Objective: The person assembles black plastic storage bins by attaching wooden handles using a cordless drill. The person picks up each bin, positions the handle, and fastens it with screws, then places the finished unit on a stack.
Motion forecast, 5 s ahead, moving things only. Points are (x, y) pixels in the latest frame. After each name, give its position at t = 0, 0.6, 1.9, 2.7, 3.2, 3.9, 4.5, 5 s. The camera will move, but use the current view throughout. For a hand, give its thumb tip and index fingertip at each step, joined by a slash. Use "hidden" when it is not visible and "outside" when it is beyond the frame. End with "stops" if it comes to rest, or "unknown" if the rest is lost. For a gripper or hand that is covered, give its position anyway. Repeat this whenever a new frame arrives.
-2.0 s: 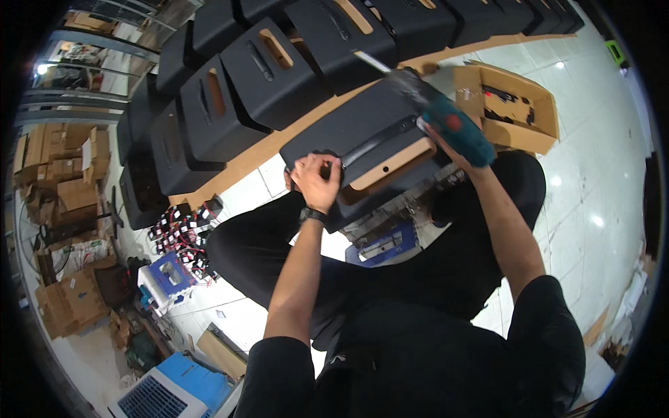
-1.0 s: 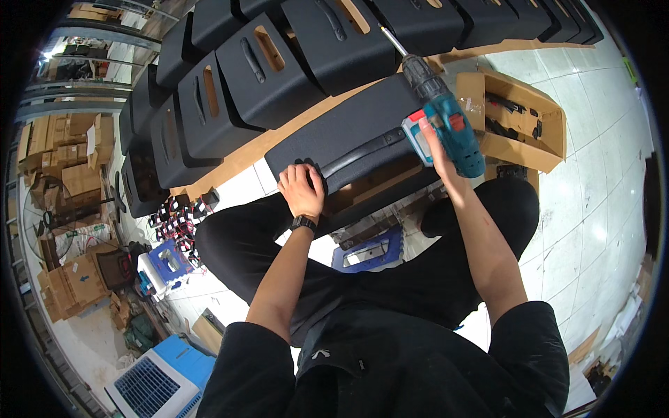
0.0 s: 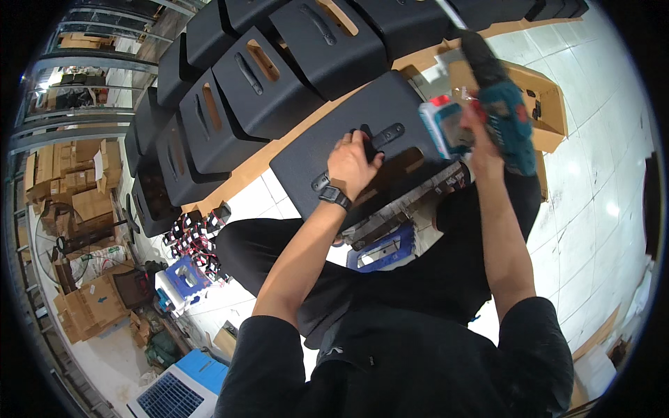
teal cordless drill: (498, 110) (521, 102) outside (185, 107) (125, 140) (151, 235) (172, 203) (178, 199)
black bin with handle: (358, 155) (359, 161) (146, 329) (171, 362) (108, 263) (138, 193) (162, 187) (165, 183)
left hand: (380, 154)/(365, 141) (388, 179)/(380, 175) (149, 329)/(159, 328) (163, 361)/(181, 373) (101, 264)/(110, 278) (132, 189)/(138, 197) (152, 178)/(159, 187) (157, 175)/(164, 184)
right hand: (463, 108)/(469, 94) (507, 102)/(507, 99) outside (178, 141)/(197, 111) (119, 169)/(129, 146) (152, 252)/(169, 245) (174, 209)/(186, 198) (182, 213)/(188, 199)

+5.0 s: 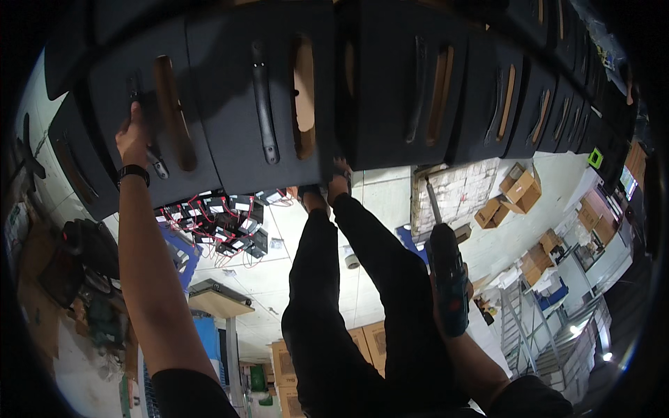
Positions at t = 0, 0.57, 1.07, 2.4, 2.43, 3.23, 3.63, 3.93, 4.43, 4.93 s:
teal cordless drill: (450, 280) (422, 267) (429, 260) (418, 269) (415, 267) (408, 267) (406, 267) (400, 267) (389, 271) (387, 273)
left hand: (137, 102)/(141, 116) (257, 83)/(243, 61) (267, 86)/(253, 68) (242, 95)/(237, 84) (234, 94)/(232, 83) (270, 169)/(261, 180) (270, 162)/(260, 177) (271, 150)/(262, 171) (266, 151)/(255, 156) (275, 89)/(252, 61)
right hand: (422, 280)/(434, 266) (411, 267)/(419, 251) (424, 255)/(425, 248) (407, 264)/(419, 252) (405, 266)/(416, 252) (400, 268)/(409, 254) (398, 268)/(407, 250) (393, 271)/(404, 249) (389, 274)/(397, 250) (385, 276)/(394, 253)

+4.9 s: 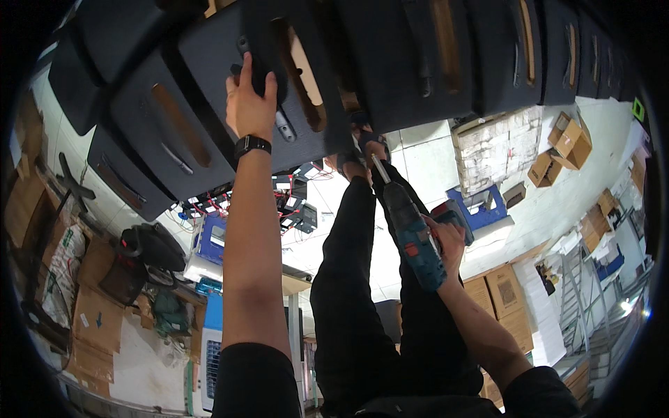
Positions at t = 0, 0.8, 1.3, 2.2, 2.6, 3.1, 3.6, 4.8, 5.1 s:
teal cordless drill: (416, 237) (415, 238) (415, 238) (427, 255) (475, 300) (450, 313) (497, 299) (542, 220) (543, 219)
black bin with handle: (267, 92) (275, 84) (273, 84) (259, 142) (480, 342) (560, 259) (536, 191) (536, 178) (537, 182)
left hand: (272, 74)/(244, 56) (267, 78)/(240, 55) (263, 81)/(236, 58) (218, 111)/(215, 138) (481, 367)/(453, 377) (561, 257)/(557, 258) (533, 188)/(526, 184) (531, 172)/(537, 132) (534, 173)/(538, 132)
right hand: (415, 241)/(422, 216) (419, 239)/(423, 217) (421, 238)/(426, 217) (428, 260)/(437, 243) (471, 305)/(474, 302) (447, 317)/(443, 320) (495, 299)/(497, 296) (538, 225)/(540, 221) (538, 224)/(541, 220)

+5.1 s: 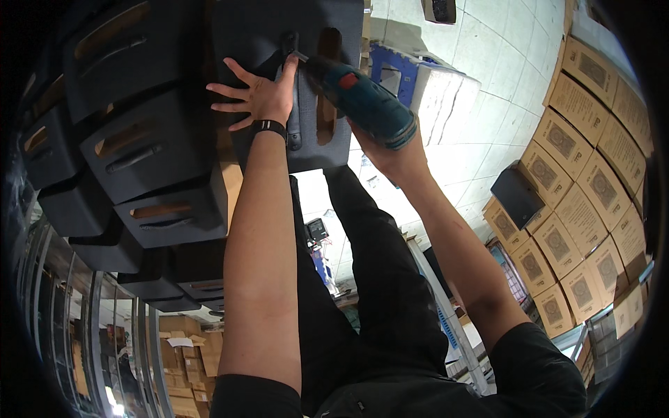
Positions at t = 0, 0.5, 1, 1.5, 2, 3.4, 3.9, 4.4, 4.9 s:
teal cordless drill: (364, 101) (346, 77) (350, 58) (362, 54) (367, 65) (401, 145) (370, 106) (360, 97) (358, 102)
left hand: (300, 59)/(222, 65) (297, 62)/(222, 63) (302, 66)/(228, 62) (303, 65)/(230, 59) (293, 56)/(289, 43) (280, 49)/(263, 51) (287, 59)/(281, 47) (292, 58)/(284, 49) (292, 58)/(289, 47)
right hand: (355, 131)/(357, 114) (368, 92)/(356, 66) (375, 85)/(367, 62) (359, 88)/(367, 83) (355, 94)/(367, 97) (392, 164)/(396, 158) (362, 131)/(368, 124) (353, 126)/(358, 116) (354, 137)/(360, 115)

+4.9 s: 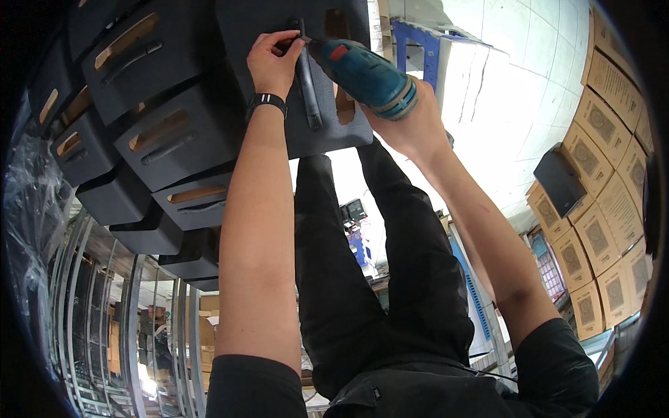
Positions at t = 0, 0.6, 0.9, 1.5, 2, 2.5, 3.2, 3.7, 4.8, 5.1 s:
teal cordless drill: (365, 78) (369, 79) (361, 76) (353, 55) (402, 93) (446, 167) (459, 194) (501, 223) hidden outside
left hand: (302, 42)/(298, 33) (305, 41)/(298, 34) (305, 42)/(297, 32) (312, 67)/(292, 62) (306, 39)/(298, 31) (287, 33)/(275, 34) outside (285, 231)/(281, 230) (415, 230)/(385, 169) outside
right hand: (364, 113)/(370, 91) (362, 119)/(367, 93) (361, 110)/(364, 85) (356, 95)/(364, 91) (383, 122)/(394, 109) (436, 181)/(442, 172) (454, 205)/(457, 205) (493, 229)/(498, 226) unknown

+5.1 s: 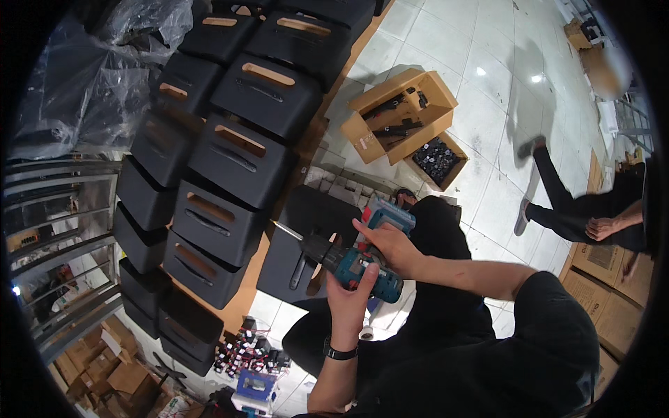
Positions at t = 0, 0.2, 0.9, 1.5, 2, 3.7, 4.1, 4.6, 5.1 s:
teal cordless drill: (358, 265) (347, 257) (267, 288) (279, 364) (287, 350) (252, 286) (250, 289) (245, 294) (362, 270)
left hand: (368, 266)/(349, 251) (356, 257)/(337, 246) (273, 350)/(258, 346) (272, 375)/(266, 367) (281, 353)/(274, 351) (257, 291)/(238, 279) (250, 290)/(232, 280) (249, 294)/(235, 288) (280, 299)/(279, 278)
right hand: (372, 256)/(355, 221) (362, 252)/(335, 220) (445, 228)/(446, 224) (444, 220)/(443, 218) (452, 201)/(452, 200) (319, 229)/(316, 227) (316, 230)/(313, 228) (298, 258)/(272, 250) (320, 270)/(315, 262)

